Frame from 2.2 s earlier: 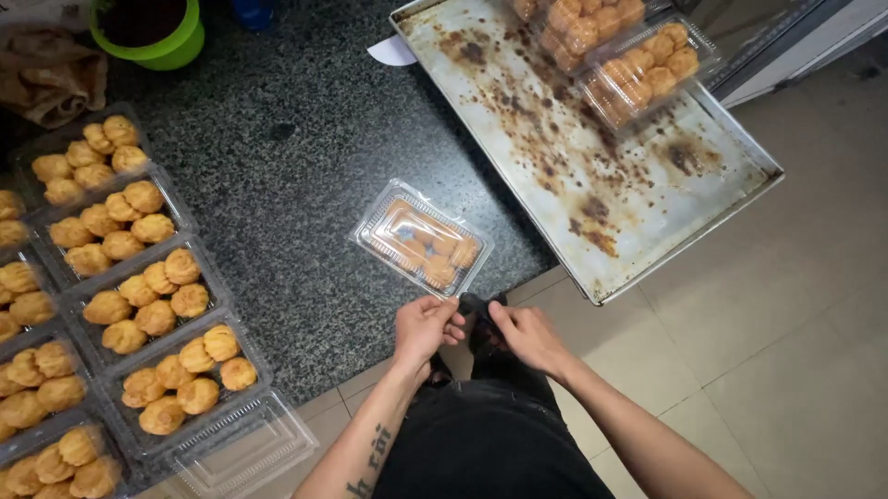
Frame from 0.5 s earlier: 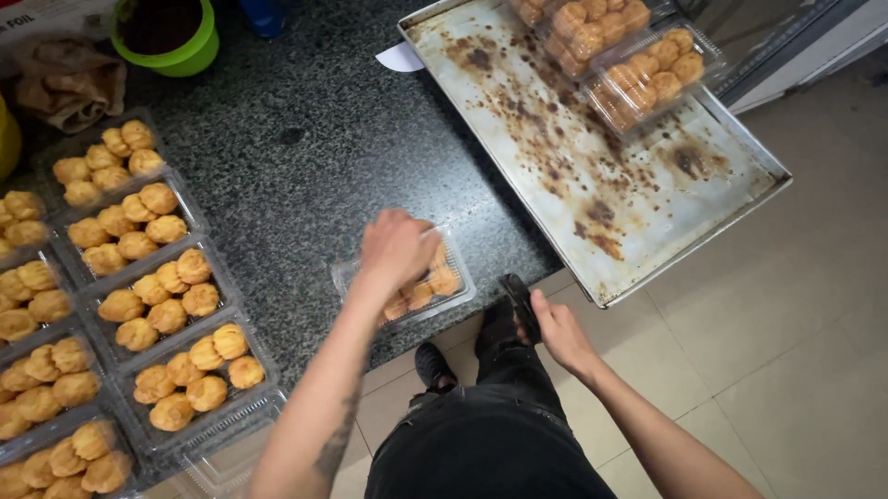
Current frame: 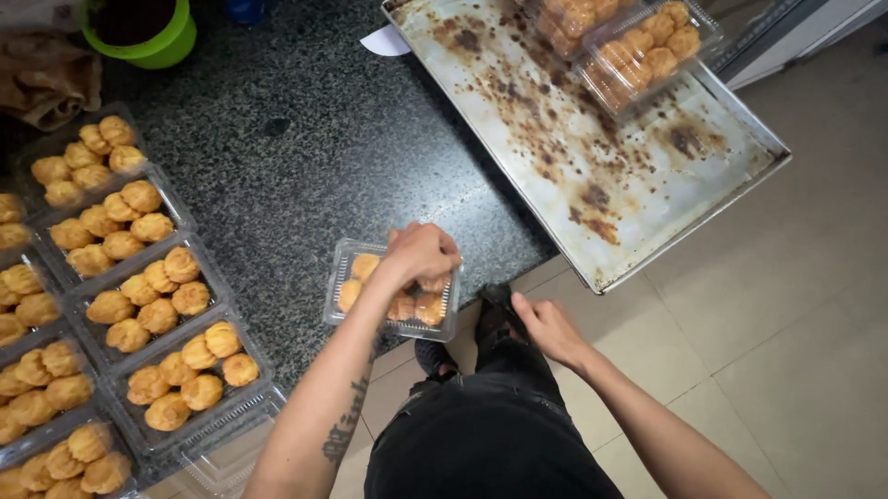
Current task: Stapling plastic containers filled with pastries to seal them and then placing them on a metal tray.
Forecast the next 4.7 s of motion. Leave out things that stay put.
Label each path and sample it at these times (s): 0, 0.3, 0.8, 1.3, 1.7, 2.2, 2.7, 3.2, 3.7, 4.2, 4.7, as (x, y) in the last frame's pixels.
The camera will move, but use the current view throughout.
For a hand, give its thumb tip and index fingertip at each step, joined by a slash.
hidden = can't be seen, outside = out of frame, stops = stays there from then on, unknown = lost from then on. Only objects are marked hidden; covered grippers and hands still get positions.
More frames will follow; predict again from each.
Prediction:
black plier stapler: (505, 308) (492, 313) (482, 307) (479, 307) (500, 308) (480, 295) (705, 232) (808, 152) (801, 143) (748, 122) (461, 201)
clear plastic pastry container: (393, 290) (395, 294) (393, 295) (393, 293) (391, 290) (393, 289) (552, 221) (671, 151) (684, 139) stops
left hand: (462, 256)/(460, 258) (467, 271)/(464, 273) (468, 280)/(463, 283) (469, 281)/(463, 283) (454, 259)/(448, 249) (340, 285)/(330, 285) (527, 248)/(506, 248) (664, 170)/(636, 177) (684, 154)/(651, 168) (427, 264)/(429, 268) (344, 444)/(288, 438)
right hand: (513, 293)/(517, 340) (499, 297)/(514, 336) (490, 294)/(512, 331) (488, 298)/(511, 331) (501, 293)/(505, 337) (482, 267)/(452, 300) (749, 209)/(658, 232) (865, 135)/(777, 126) (853, 125)/(768, 123) (792, 104)/(710, 128) (477, 162)/(441, 222)

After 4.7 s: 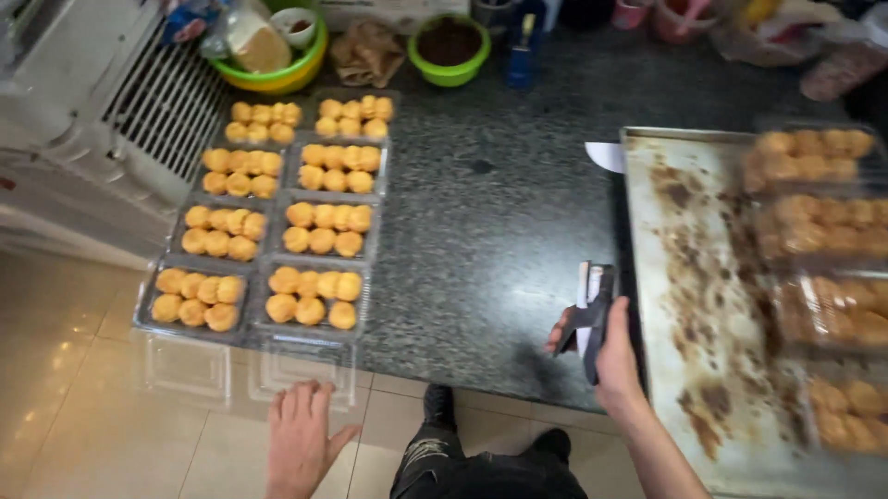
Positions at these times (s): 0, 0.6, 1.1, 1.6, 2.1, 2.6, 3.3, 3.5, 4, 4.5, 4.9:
black plier stapler: (590, 319) (419, 299) (380, 287) (482, 335) (549, 411) (539, 418) (535, 420) (532, 417) (529, 414) (529, 409) (552, 429)
clear plastic pastry container: (314, 298) (313, 299) (322, 297) (426, 309) (491, 310) (517, 357) (518, 357) (518, 357) (517, 356) (516, 354) (513, 314)
left hand: (359, 429)/(329, 390) (294, 378)/(284, 365) (301, 273)/(254, 260) (420, 287)/(392, 240) (506, 332)/(508, 292) (510, 387)/(539, 360) (508, 382)/(538, 358) (508, 384)/(537, 360) (507, 384)/(535, 360) (508, 383)/(533, 358) (481, 339)/(483, 303)
right hand: (626, 299)/(560, 322) (431, 271)/(406, 319) (390, 258)/(362, 290) (497, 310)/(463, 338) (577, 392)/(524, 412) (552, 413)/(536, 454) (550, 414)/(538, 455) (551, 414)/(536, 454) (546, 414)/(532, 455) (543, 408)/(529, 449) (573, 419)/(546, 460)

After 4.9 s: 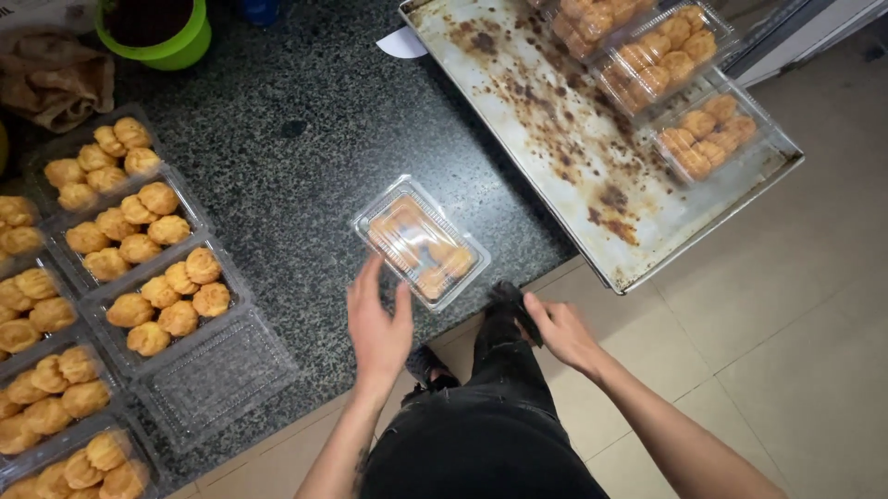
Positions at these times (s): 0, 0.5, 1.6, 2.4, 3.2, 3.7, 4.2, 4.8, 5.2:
black plier stapler: (516, 312) (486, 316) (478, 315) (512, 305) (490, 312) (480, 311) (474, 311) (467, 258) (463, 263)
clear plastic pastry container: (420, 244) (423, 242) (421, 241) (390, 290) (391, 303) (391, 302) (388, 300) (390, 302) (397, 271)
left hand: (407, 287)/(385, 254) (445, 304)/(447, 308) (437, 305)/(440, 314) (440, 249)/(438, 264) (466, 280)/(462, 287) (462, 283)/(459, 293) (464, 282)/(462, 287) (371, 345)/(374, 355) (383, 301)/(364, 290)
right hand: (526, 291)/(527, 338) (494, 305)/(505, 346) (490, 305)/(501, 348) (525, 288)/(522, 333) (498, 299)/(516, 334) (489, 300)/(511, 330) (482, 304)/(503, 336) (478, 229)/(442, 270) (478, 236)/(445, 275)

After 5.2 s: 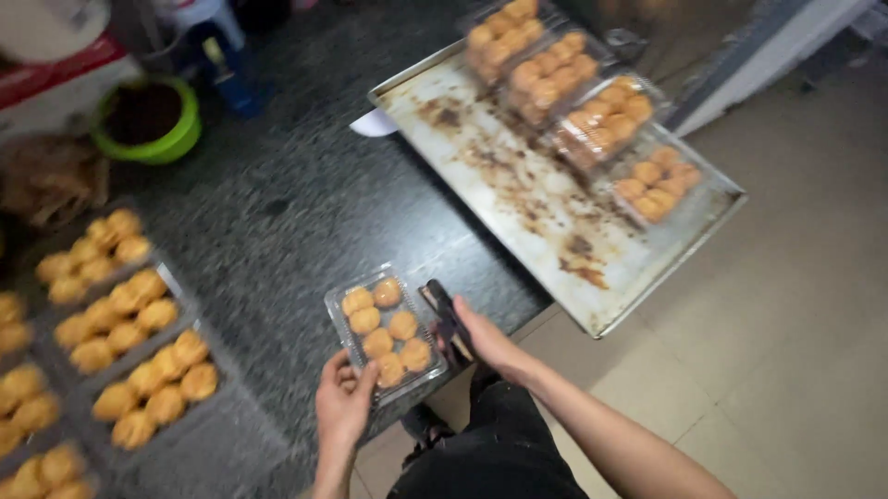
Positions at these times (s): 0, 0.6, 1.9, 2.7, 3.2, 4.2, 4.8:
black plier stapler: (445, 322) (566, 268) (716, 224) (694, 243) (494, 264) (446, 313) (492, 325)
clear plastic pastry container: (384, 334) (484, 257) (673, 172) (668, 180) stops
clear plastic pastry container: (155, 390) (155, 390) (155, 390) (155, 390) (155, 390) (211, 386) (367, 360)
left hand: (372, 366)/(353, 356) (459, 303)/(440, 271) (639, 183)/(627, 162) (437, 288)/(427, 269) (269, 436)/(258, 425) (308, 417)/(327, 399) (297, 391)/(275, 365)
right hand: (458, 295)/(430, 335) (586, 244)/(536, 259) (756, 215)/(685, 220) (732, 230)/(660, 240) (515, 236)/(468, 273) (458, 279)/(428, 329) (507, 294)/(475, 340)

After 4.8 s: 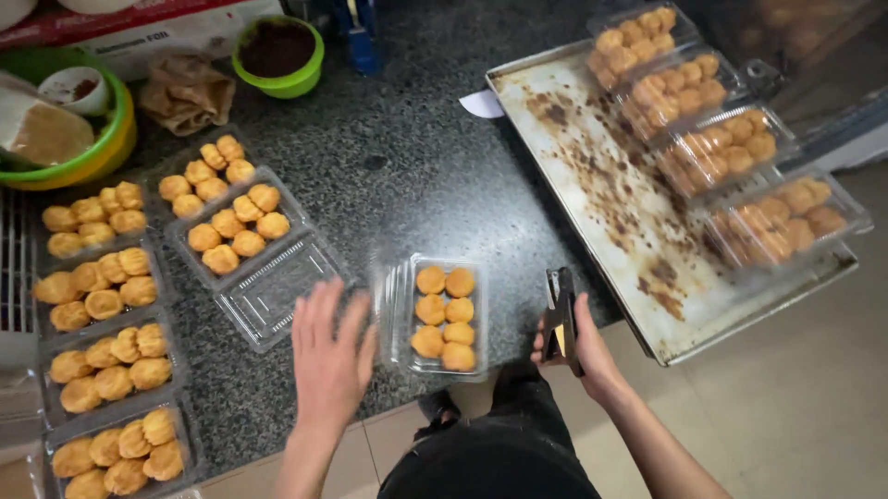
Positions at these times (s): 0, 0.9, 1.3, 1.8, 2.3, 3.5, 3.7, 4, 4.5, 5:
black plier stapler: (561, 320) (552, 361) (542, 365) (534, 363) (526, 358) (517, 359) (515, 358) (511, 357) (512, 364) (560, 359)
clear plastic pastry container: (444, 317) (505, 319) (507, 318) (507, 318) (506, 315) (476, 283) (474, 283) (476, 284) (476, 284) (442, 341)
left hand: (374, 328)/(363, 297) (519, 336)/(521, 295) (521, 334)/(525, 294) (522, 334)/(525, 294) (521, 334)/(523, 294) (493, 347)/(496, 355) (492, 347)/(495, 356) (491, 347)/(494, 357) (486, 350)/(485, 360) (382, 315)/(377, 302)
right hand: (584, 293)/(538, 330) (563, 347)/(561, 394) (556, 357)/(557, 398) (548, 356)/(554, 398) (540, 357)/(549, 397) (530, 357)/(526, 398) (528, 355)/(527, 398) (524, 353)/(527, 395) (524, 360)/(529, 400) (575, 342)/(557, 389)

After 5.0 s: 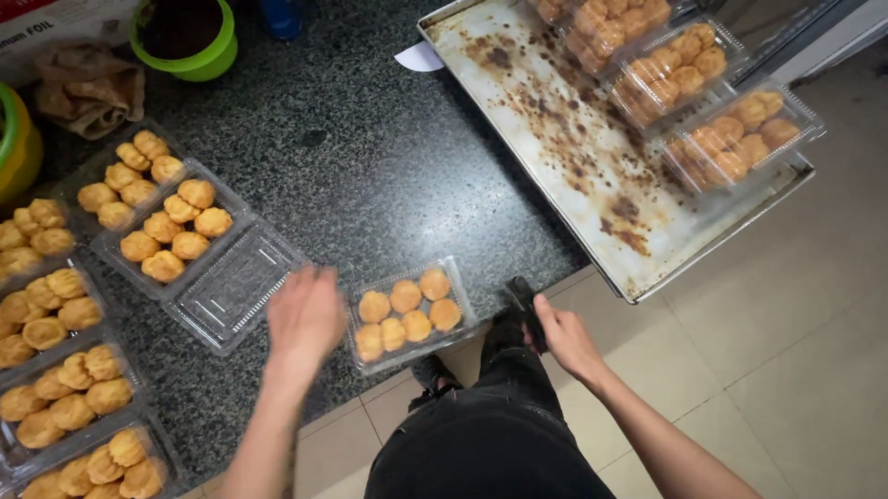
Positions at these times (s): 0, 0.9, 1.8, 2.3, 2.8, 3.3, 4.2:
black plier stapler: (526, 312) (487, 325) (476, 324) (474, 310) (538, 206) (586, 139) (572, 162)
clear plastic pastry container: (407, 313) (396, 319) (390, 318) (391, 317) (438, 208) (495, 16) (487, 12)
left hand: (338, 297)/(333, 284) (463, 290)/(462, 301) (457, 283)/(456, 283) (341, 319)/(332, 324) (398, 234)/(384, 233) (462, 37)/(441, 41) (451, 38)/(441, 62)
right hand: (538, 293)/(528, 341) (497, 316)/(515, 348) (484, 318)/(500, 350) (489, 284)/(463, 331) (569, 179)/(507, 192) (616, 115)/(557, 148) (600, 139)/(547, 170)

